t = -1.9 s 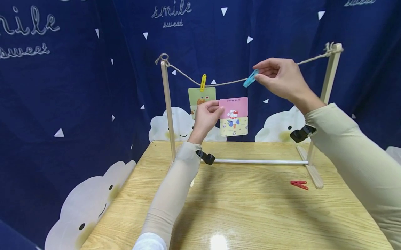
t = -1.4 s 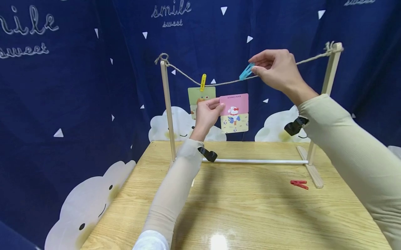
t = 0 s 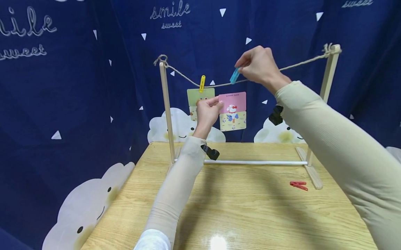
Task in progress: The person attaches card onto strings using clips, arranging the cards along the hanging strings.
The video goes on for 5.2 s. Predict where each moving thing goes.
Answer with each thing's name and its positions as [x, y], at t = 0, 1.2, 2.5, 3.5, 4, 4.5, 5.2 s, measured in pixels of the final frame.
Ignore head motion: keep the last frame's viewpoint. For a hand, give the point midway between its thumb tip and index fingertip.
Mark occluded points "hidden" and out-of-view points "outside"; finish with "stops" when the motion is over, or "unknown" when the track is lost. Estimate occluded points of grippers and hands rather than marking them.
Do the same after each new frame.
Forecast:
blue clothespin: [236, 75] [235, 83] stops
left hand: [224, 99] [224, 95] [225, 95] [222, 99] [219, 104] [217, 118] [206, 144]
right hand: [240, 67] [238, 76] [236, 75] [244, 75] [251, 92] [257, 106] [271, 133]

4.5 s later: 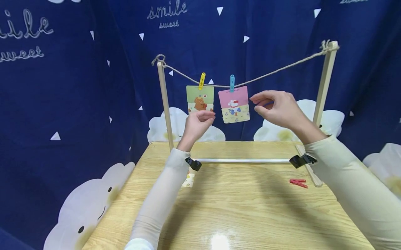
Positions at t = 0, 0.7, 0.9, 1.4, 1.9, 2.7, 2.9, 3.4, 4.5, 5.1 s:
left hand: [216, 117] [205, 143] [203, 148] [195, 159] [193, 165] [193, 169] [194, 169] [194, 171] [188, 172] [189, 173]
right hand: [255, 104] [269, 131] [275, 138] [286, 156] [291, 167] [291, 178] [291, 179] [295, 181] [303, 184] [303, 184]

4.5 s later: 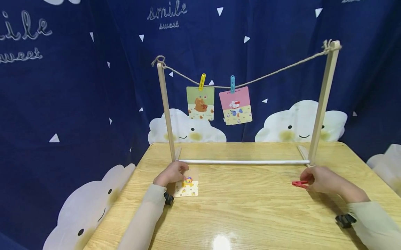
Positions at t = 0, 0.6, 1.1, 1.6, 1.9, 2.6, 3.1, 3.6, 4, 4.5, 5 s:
red clothespin: [300, 184] [300, 184] [299, 183] [299, 182] [298, 181] [297, 180] [296, 178] [296, 177] [296, 176] [295, 175] [294, 173]
orange lion card: [187, 184] [188, 185] [188, 185] [188, 182] [189, 182] [189, 180] [189, 177] [188, 175] [189, 172] [189, 170] [190, 169]
left hand: [189, 173] [190, 175] [189, 174] [189, 171] [190, 171] [190, 167] [189, 164] [188, 160] [188, 157] stops
right hand: [306, 185] [305, 186] [304, 185] [303, 184] [302, 183] [301, 182] [300, 181] [300, 180] [300, 179] [299, 176] [299, 175]

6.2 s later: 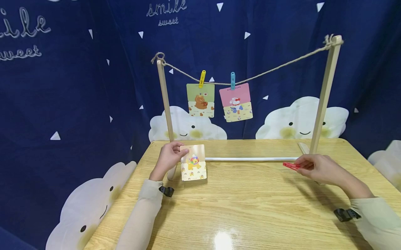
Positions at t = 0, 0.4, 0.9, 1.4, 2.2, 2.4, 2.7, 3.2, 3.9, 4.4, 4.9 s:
red clothespin: [291, 166] [290, 164] [289, 162] [292, 157] [292, 148] [291, 144] [290, 137] [290, 127] [292, 113] [291, 101] [287, 86]
orange lion card: [194, 162] [194, 161] [195, 160] [196, 157] [202, 152] [203, 151] [207, 148] [216, 143] [228, 136] [237, 131] [247, 123]
left hand: [188, 149] [189, 148] [188, 148] [190, 146] [196, 141] [198, 140] [200, 139] [207, 134] [221, 126] [232, 118] [240, 110]
right hand: [297, 168] [295, 167] [295, 164] [298, 159] [299, 149] [299, 145] [298, 138] [298, 127] [298, 112] [299, 100] [295, 81]

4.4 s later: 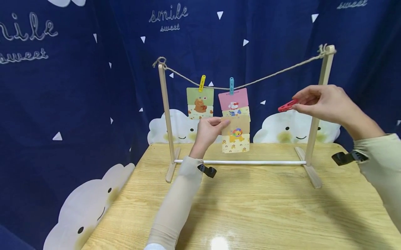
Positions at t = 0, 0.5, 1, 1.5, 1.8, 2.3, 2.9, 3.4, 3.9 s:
red clothespin: [288, 106] [284, 91] [283, 75] [278, 65] [273, 63] [269, 66] [270, 71] [271, 75] [270, 78]
orange lion card: [236, 134] [245, 127] [255, 120] [263, 115] [267, 110] [271, 104] stops
left hand: [231, 121] [239, 114] [249, 107] [256, 101] [260, 97] [264, 91] stops
right hand: [295, 105] [291, 87] [289, 69] [282, 57] [277, 55] [272, 58] [272, 63] [272, 68] [270, 69]

